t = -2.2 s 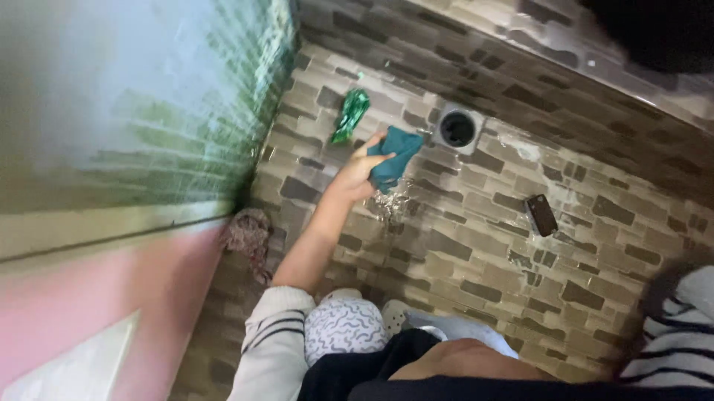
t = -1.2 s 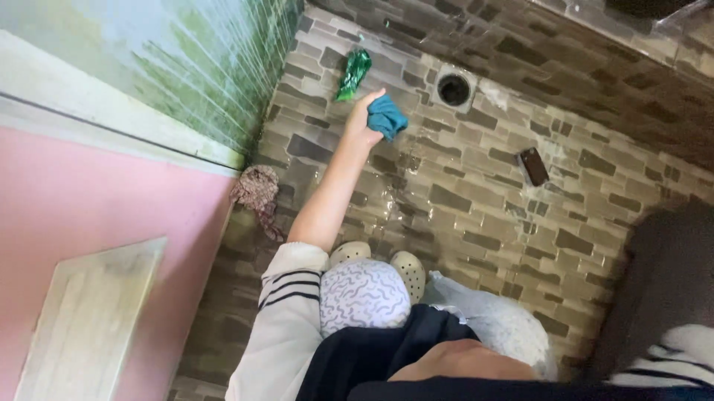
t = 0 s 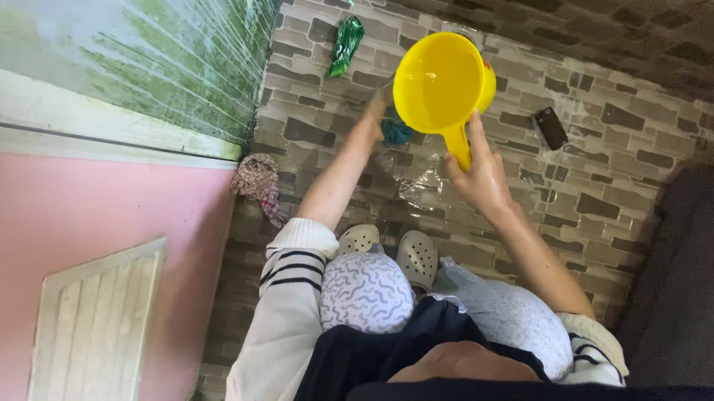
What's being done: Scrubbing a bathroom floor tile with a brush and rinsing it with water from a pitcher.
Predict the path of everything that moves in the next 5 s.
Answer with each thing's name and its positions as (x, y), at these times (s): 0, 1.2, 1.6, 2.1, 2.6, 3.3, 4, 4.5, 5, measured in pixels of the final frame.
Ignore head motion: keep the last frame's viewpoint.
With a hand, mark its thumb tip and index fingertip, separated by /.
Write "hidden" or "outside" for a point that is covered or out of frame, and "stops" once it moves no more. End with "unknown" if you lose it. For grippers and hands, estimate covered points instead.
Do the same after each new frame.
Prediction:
teal cloth: (394, 129) (389, 90) (397, 145) (401, 137) (394, 139) (403, 141) (402, 138) (401, 136) (396, 132)
yellow plastic water dipper: (444, 86) (460, 79) (456, 80) (454, 79) (452, 76) stops
left hand: (398, 81)/(411, 83) (409, 125)/(414, 84) (427, 106)/(425, 94) (416, 111)/(422, 95) (416, 106)/(415, 93) (419, 109)/(423, 95) (414, 115)/(422, 104) (408, 113)/(410, 94) (411, 97)/(409, 80)

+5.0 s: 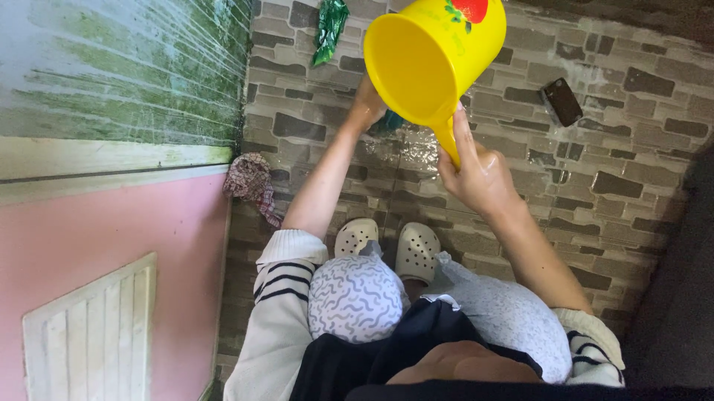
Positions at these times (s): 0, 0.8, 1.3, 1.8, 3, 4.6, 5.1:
teal cloth: (389, 120) (396, 118) (387, 117) (388, 125) hidden (394, 62) (374, 48)
left hand: (402, 81)/(400, 63) (396, 84)/(399, 79) (387, 74)/(394, 73) (400, 81)/(400, 70) (409, 96)/(407, 76) (369, 65)/(384, 31) (365, 36)/(359, 23)
right hand: (443, 155)/(465, 104) (442, 154)/(459, 105) (441, 155)/(459, 104) (439, 155)/(453, 107) (442, 152)/(446, 110) unknown

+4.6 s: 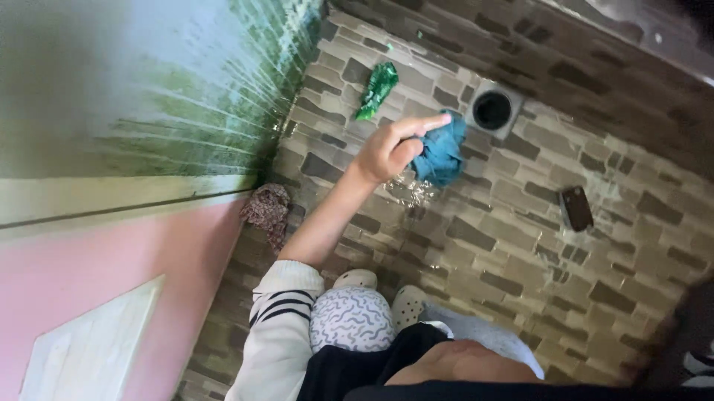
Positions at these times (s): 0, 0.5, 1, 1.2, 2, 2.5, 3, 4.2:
teal cloth: (441, 150) (427, 139) (430, 163) (438, 174) (450, 229) (451, 229) (454, 221) (460, 226)
yellow plastic water dipper: hidden hidden hidden (697, 161) (525, 224) (530, 226) (534, 219) (543, 213)
left hand: (417, 145)/(439, 123) (422, 126)/(420, 117) (423, 142)/(429, 133) (442, 170)/(449, 148) (480, 190)/(483, 192) (486, 204)/(486, 202) (476, 197)/(475, 201) (480, 202)/(487, 196)

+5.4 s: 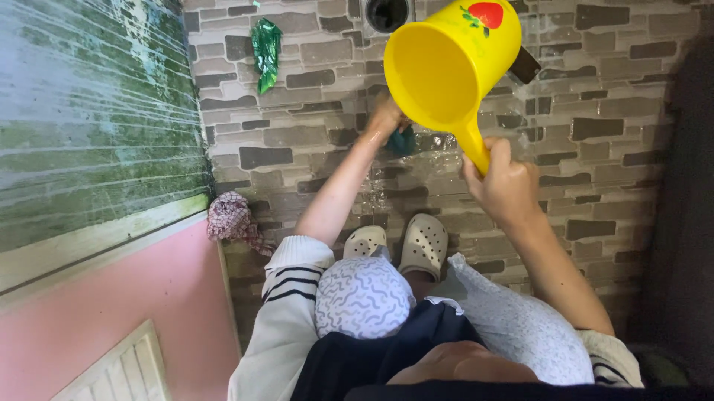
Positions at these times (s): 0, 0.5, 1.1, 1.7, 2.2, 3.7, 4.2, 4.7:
teal cloth: (403, 140) (407, 133) (401, 126) (374, 122) (352, 119) (334, 133) (310, 144) (320, 136)
yellow plastic water dipper: (451, 66) (452, 63) (446, 60) (435, 58) (432, 57) hidden hidden hidden
left hand: (413, 91)/(414, 108) (409, 96)/(413, 93) (404, 86)/(411, 90) (391, 124)/(411, 101) (392, 108)/(394, 78) (334, 112)/(348, 111) (274, 121)/(310, 137) (307, 107)/(329, 120)
right hand: (466, 157)/(486, 144) (467, 153)/(487, 143) (463, 147)/(483, 142) (457, 148)/(476, 141) (452, 148)/(471, 140) unknown

